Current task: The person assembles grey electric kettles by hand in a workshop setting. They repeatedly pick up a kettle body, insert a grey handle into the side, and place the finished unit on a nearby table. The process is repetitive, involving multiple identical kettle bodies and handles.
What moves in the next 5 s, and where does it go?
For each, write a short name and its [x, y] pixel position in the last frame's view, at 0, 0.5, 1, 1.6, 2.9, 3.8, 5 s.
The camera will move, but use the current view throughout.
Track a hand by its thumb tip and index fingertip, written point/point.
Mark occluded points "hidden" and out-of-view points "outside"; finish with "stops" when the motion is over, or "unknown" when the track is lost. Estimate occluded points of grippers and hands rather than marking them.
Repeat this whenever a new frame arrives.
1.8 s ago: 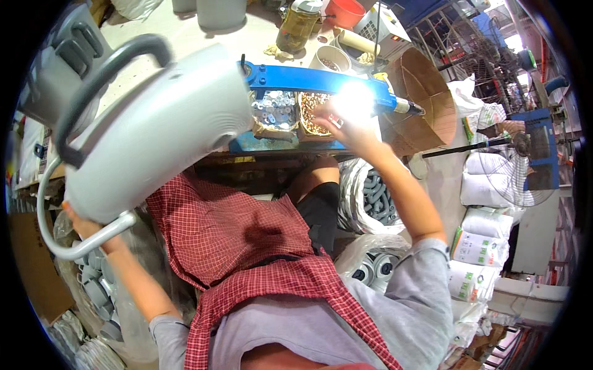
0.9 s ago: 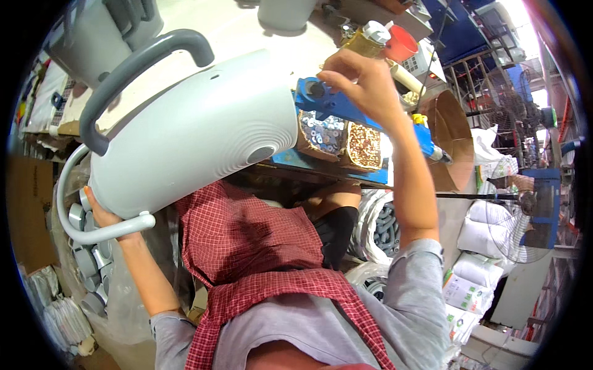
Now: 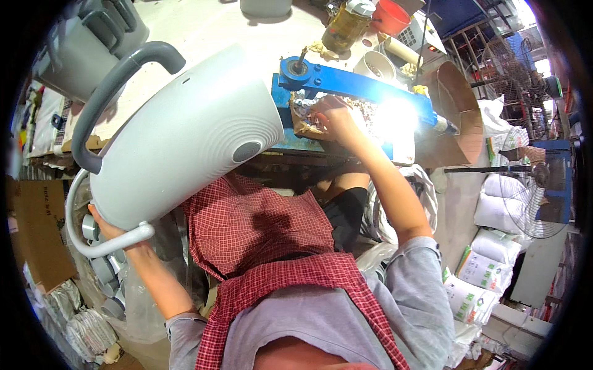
grey kettle with dark side handle: [185, 143] [195, 131] [223, 109] [252, 94] [210, 102] [153, 142] [205, 249]
round grey base cap: hidden hidden hidden hidden hidden [371, 315] [328, 219]
left hand: [91, 209]/[102, 189] [97, 198]/[109, 179] [107, 164]/[125, 150] [125, 133]/[147, 127] [130, 115]/[143, 109] [184, 132]/[198, 123] [104, 222]/[118, 191]
right hand: [320, 117]/[318, 114] [331, 64]/[329, 55] [337, 78]/[343, 54] [353, 72]/[364, 56] [279, 44]/[279, 24] [361, 310]/[378, 310] [312, 286]/[339, 281]

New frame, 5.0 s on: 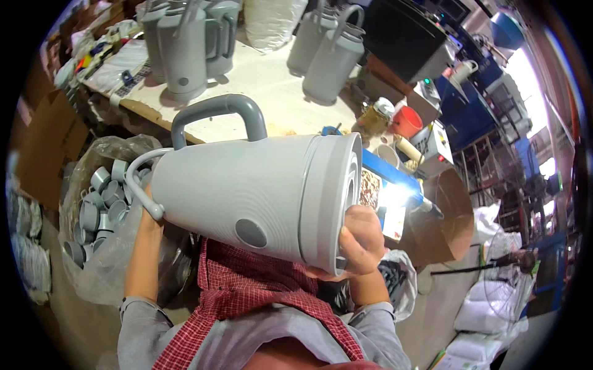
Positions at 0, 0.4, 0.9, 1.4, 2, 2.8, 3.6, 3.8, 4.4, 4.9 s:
grey kettle with dark side handle: [246, 196] [217, 187] [235, 185] [200, 127] [192, 133] [262, 49] [253, 33] stops
grey kettle body: [332, 65] [332, 65] [332, 65] [332, 65] [332, 65] [332, 65] [326, 60] [287, 71] [289, 223] [292, 205]
round grey base cap: [334, 203] [328, 188] [319, 193] [310, 112] [274, 128] [249, 94] [246, 56] hidden hidden hidden
left hand: [152, 158]/[174, 150] [105, 176]/[124, 159] [109, 177]/[128, 161] [74, 150]/[86, 131] [97, 139]/[108, 128] [208, 84]/[205, 76] [213, 123]/[212, 112] [202, 86]/[204, 84] [207, 136]/[221, 152] [252, 166]/[231, 160]
right hand: [307, 260]/[336, 227] [370, 236]/[387, 170] [370, 191]/[350, 142] [304, 141]/[303, 127] [300, 142]/[295, 95] [286, 61]/[294, 63] [344, 9]/[343, 12] outside [328, 173]/[335, 160] [365, 193]/[368, 191]

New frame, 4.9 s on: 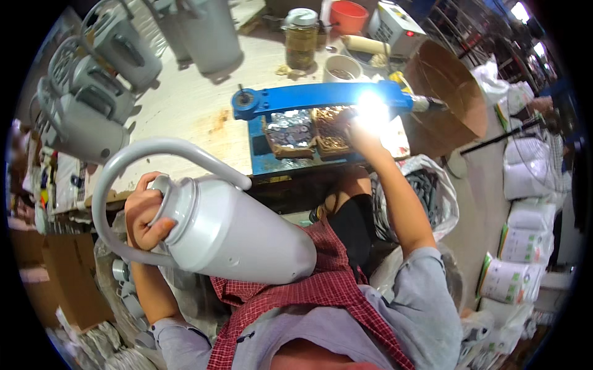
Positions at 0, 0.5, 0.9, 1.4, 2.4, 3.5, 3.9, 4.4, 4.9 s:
grey kettle body: [236, 233] [202, 211] [180, 191] [181, 193] [172, 184] [300, 103] [302, 106] [269, 118] [273, 106]
left hand: [174, 220]/[162, 218] [115, 227]/[131, 215] [115, 246]/[120, 231] [114, 253]/[117, 239] [112, 244]/[118, 228] [198, 133]/[209, 126] [208, 127]/[218, 122] [175, 128]/[186, 121] [170, 133]/[186, 116]
right hand: [342, 125]/[344, 121] [317, 126]/[313, 114] [250, 80]/[246, 77] [247, 85]/[251, 82] [300, 138]/[295, 134] [393, 102]/[394, 90] [393, 104]/[396, 93] [401, 175]/[407, 169] [405, 201]/[410, 206]

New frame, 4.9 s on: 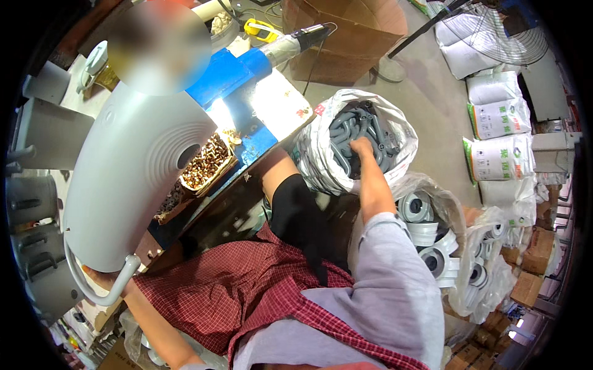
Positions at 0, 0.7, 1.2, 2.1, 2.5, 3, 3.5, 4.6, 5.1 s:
grey kettle body: [134, 171] [147, 159] [92, 232] [92, 233] [100, 227] [98, 265] [121, 286] [138, 270] [137, 274]
dark grey side handle: [357, 153] [204, 99] [59, 214] [62, 214] [63, 208] [54, 300] [67, 303] [78, 280] [79, 284]
left hand: [87, 278]/[85, 248] [102, 240]/[100, 222] [104, 239]/[98, 228] [104, 241]/[102, 231] [92, 240]/[112, 224] [81, 303]/[87, 284] [130, 369]/[121, 354] [134, 353]/[128, 337] [135, 357]/[130, 342]
right hand: [347, 140]/[356, 141] [229, 134]/[173, 78] [68, 212]/[47, 213] [71, 214]/[52, 213] [71, 214]/[57, 203] unknown

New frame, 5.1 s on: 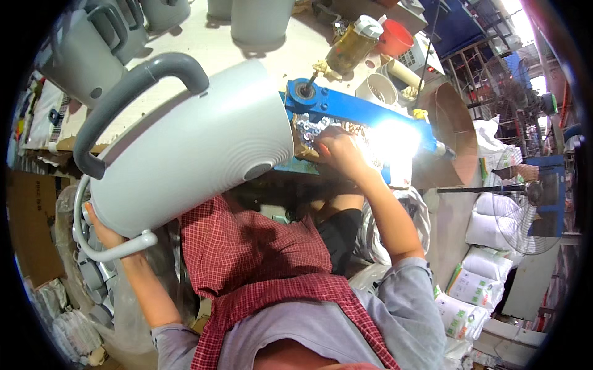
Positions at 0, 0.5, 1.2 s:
grey kettle body: [193, 153] [200, 149] [249, 115]
dark grey side handle: [130, 88] [141, 86] [225, 48]
left hand: [89, 207]/[100, 190] [92, 202]/[105, 185] [116, 149]/[138, 138]
right hand: [325, 147]/[322, 143] [342, 88]/[339, 80] [359, 112]/[361, 103]

